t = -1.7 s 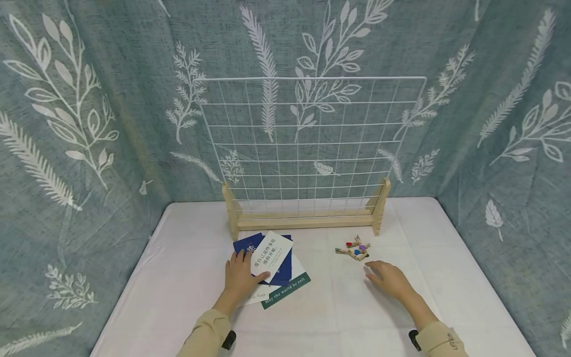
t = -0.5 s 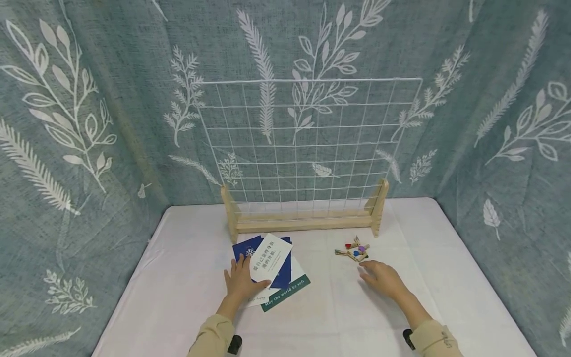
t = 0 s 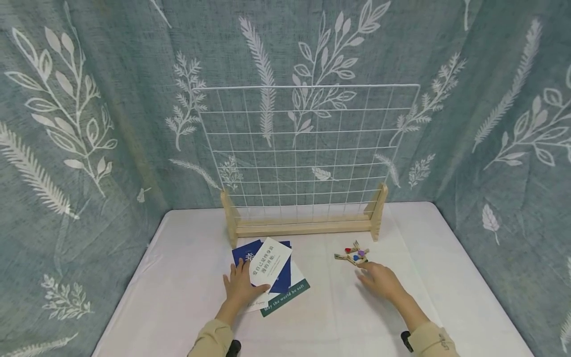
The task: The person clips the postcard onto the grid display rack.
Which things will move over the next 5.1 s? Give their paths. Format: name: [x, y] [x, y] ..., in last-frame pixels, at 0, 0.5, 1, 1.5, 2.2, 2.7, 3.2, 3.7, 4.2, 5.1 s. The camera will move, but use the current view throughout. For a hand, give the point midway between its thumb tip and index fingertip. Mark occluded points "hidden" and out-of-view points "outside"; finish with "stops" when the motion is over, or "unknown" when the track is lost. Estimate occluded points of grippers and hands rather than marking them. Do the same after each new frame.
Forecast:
white postcard with dark Chinese text: [269, 262] [270, 262] [270, 260] [273, 261] [278, 264] [276, 262] [271, 256] [267, 250] [263, 248] [261, 246]
left hand: [249, 269] [249, 268] [249, 266] [251, 265] [248, 259] [251, 267] [247, 262] [241, 257] [237, 254] [235, 252]
right hand: [345, 269] [340, 266] [336, 261] [334, 258] [330, 256] [327, 253] [325, 252] stops

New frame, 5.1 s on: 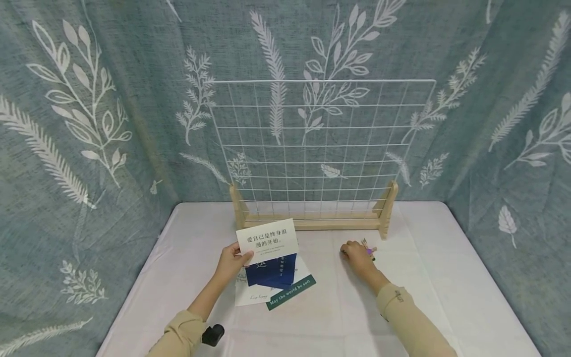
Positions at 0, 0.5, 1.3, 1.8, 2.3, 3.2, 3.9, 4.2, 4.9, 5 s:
white postcard with dark Chinese text: [268, 242] [267, 241] [268, 239] [269, 237] [269, 231] [268, 219] [264, 207] [259, 203] [254, 189] [254, 188]
wooden clip with teal decoration: [344, 252] [341, 253] [338, 253] [343, 254] [343, 261] [344, 257] [340, 251] [340, 247] [338, 229] [339, 227]
left hand: [242, 247] [242, 247] [243, 244] [245, 242] [245, 236] [242, 224] [238, 213] [233, 209] [227, 196] [227, 194]
right hand: [329, 252] [328, 252] [324, 250] [329, 253] [329, 259] [328, 254] [324, 250] [324, 247] [323, 230] [323, 228]

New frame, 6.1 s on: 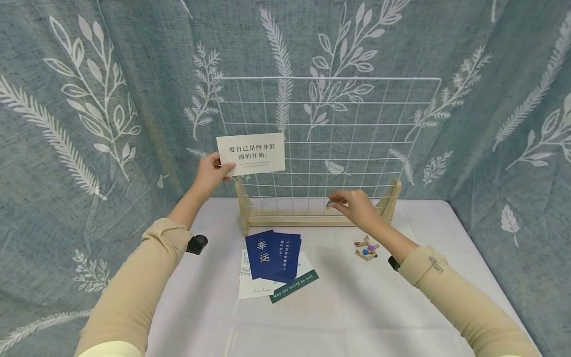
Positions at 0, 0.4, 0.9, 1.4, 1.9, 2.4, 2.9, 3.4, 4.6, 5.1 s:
white postcard with dark Chinese text: [252, 154] [251, 141] [250, 129] [251, 121] [253, 114] [255, 113] stops
wooden clip with teal decoration: [330, 203] [322, 195] [317, 173] [309, 139] [304, 107] [296, 91] stops
left hand: [225, 161] [225, 149] [224, 139] [225, 130] [229, 124] [230, 122] [230, 122] [231, 121] [228, 121] [226, 118]
right hand: [316, 201] [309, 192] [304, 169] [298, 135] [296, 105] [292, 90] [290, 89] [287, 90] [287, 94] [289, 96]

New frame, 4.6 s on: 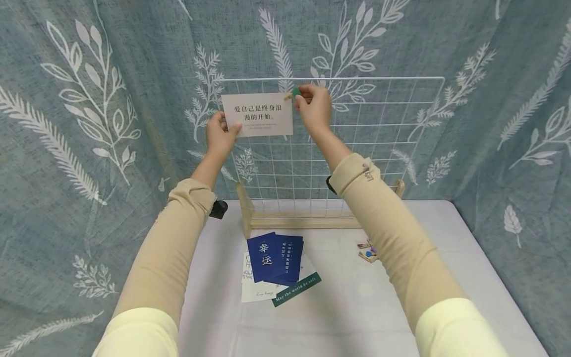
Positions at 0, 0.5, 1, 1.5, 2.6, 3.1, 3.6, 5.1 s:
left hand: [228, 123] [226, 120] [222, 120] [221, 121] [221, 129] [228, 135] [234, 145] [261, 183]
right hand: [287, 95] [290, 97] [291, 99] [291, 101] [293, 112] [299, 124] [305, 134] [316, 182]

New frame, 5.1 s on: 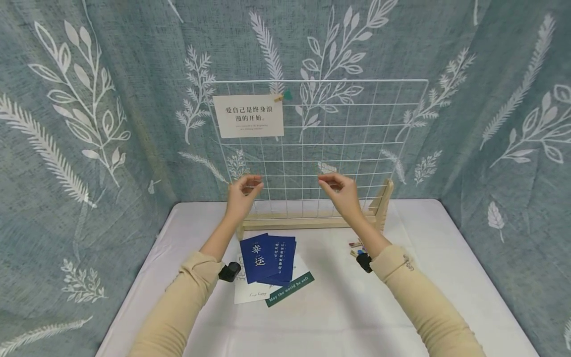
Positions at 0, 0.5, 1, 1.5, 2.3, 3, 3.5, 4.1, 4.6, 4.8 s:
left hand: [253, 181] [253, 193] [252, 204] [248, 216] [237, 227] [248, 250] [257, 268] [256, 272] [258, 267] [255, 261]
right hand: [307, 180] [311, 196] [320, 210] [324, 221] [332, 226] [344, 237] [347, 240] stops

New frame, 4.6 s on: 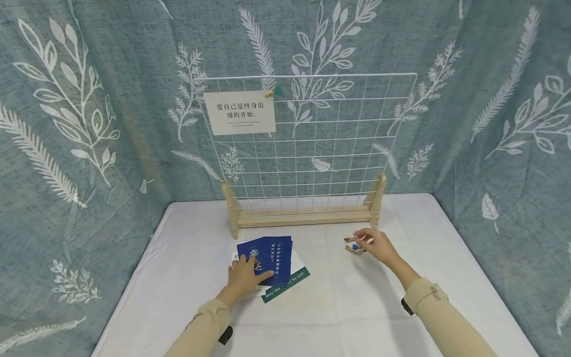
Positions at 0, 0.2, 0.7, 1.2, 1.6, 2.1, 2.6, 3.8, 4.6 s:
blue postcard with two large characters: [255, 261] [256, 260] [253, 260] [248, 261] [249, 258] [251, 256] [255, 252] [261, 239] [269, 233]
left hand: [253, 264] [251, 258] [242, 257] [237, 257] [238, 254] [234, 248] [236, 246] [242, 236] [249, 234]

